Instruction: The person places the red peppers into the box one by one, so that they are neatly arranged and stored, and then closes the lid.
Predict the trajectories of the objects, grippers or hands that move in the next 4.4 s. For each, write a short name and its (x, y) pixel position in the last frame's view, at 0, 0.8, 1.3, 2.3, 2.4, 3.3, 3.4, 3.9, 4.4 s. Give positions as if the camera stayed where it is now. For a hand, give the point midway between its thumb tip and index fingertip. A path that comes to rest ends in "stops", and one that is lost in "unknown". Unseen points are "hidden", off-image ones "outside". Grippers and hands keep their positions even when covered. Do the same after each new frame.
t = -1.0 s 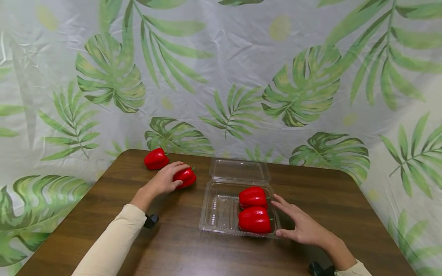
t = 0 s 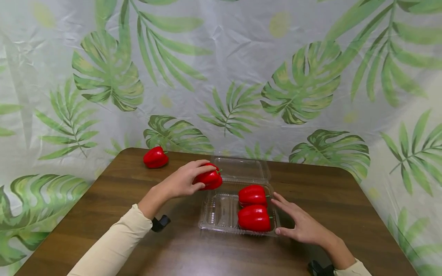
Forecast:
red bell pepper: (209, 178) (225, 190) (225, 191) stops
left hand: (213, 177) (231, 190) (231, 192) (231, 192) (230, 192) (182, 157) (175, 156) (161, 155) (162, 158)

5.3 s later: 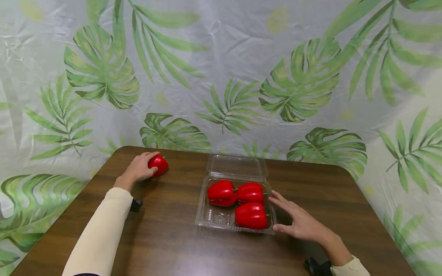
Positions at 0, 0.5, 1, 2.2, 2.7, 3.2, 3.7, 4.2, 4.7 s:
red bell pepper: (157, 165) (156, 166) (152, 167) (178, 172) (196, 191) (208, 200) (218, 207) (217, 209) (219, 212)
left hand: (161, 160) (161, 161) (157, 162) (182, 170) (203, 190) (213, 198) (223, 205) (224, 208) (225, 211)

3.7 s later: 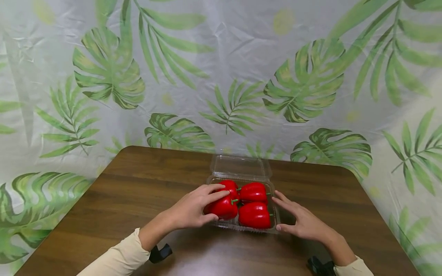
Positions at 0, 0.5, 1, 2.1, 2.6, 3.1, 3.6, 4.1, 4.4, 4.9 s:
left hand: (227, 204) (228, 207) (229, 210) (228, 211) (228, 212) (227, 209) (209, 167) (208, 163) (209, 161) (213, 163)

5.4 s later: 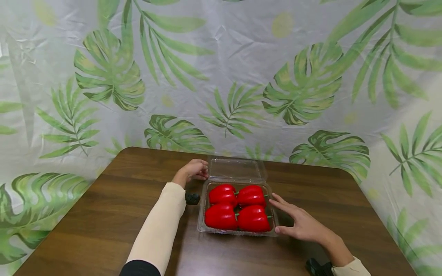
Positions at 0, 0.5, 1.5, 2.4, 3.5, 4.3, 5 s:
clear plastic box with hinged lid: (237, 197) (237, 197) (237, 197) (237, 193) (238, 189) (238, 188) (237, 183)
left hand: (211, 166) (212, 164) (212, 161) (213, 156) (215, 153) (214, 152) (213, 149)
right hand: (274, 213) (273, 213) (273, 213) (273, 211) (274, 155) stops

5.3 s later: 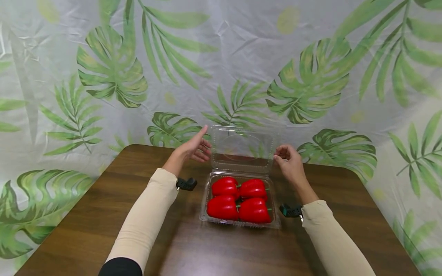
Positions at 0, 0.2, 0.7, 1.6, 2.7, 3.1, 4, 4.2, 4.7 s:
clear plastic box with hinged lid: (240, 182) (240, 183) (240, 183) (240, 185) (242, 186) (242, 188) (243, 194) stops
left hand: (213, 138) (213, 137) (214, 140) (212, 143) (214, 146) (213, 151) (213, 175) (212, 179) (212, 192)
right hand: (277, 154) (277, 154) (283, 147) (282, 148) (285, 150) (286, 154) (286, 181) (285, 186) (283, 201)

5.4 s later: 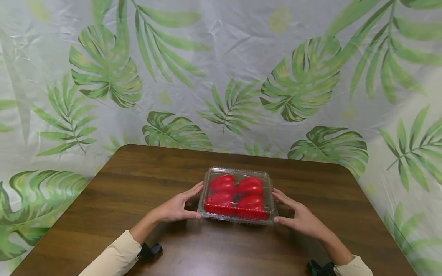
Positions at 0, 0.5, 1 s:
left hand: (206, 199) (206, 199) (207, 208)
right hand: (274, 204) (276, 206) (275, 215)

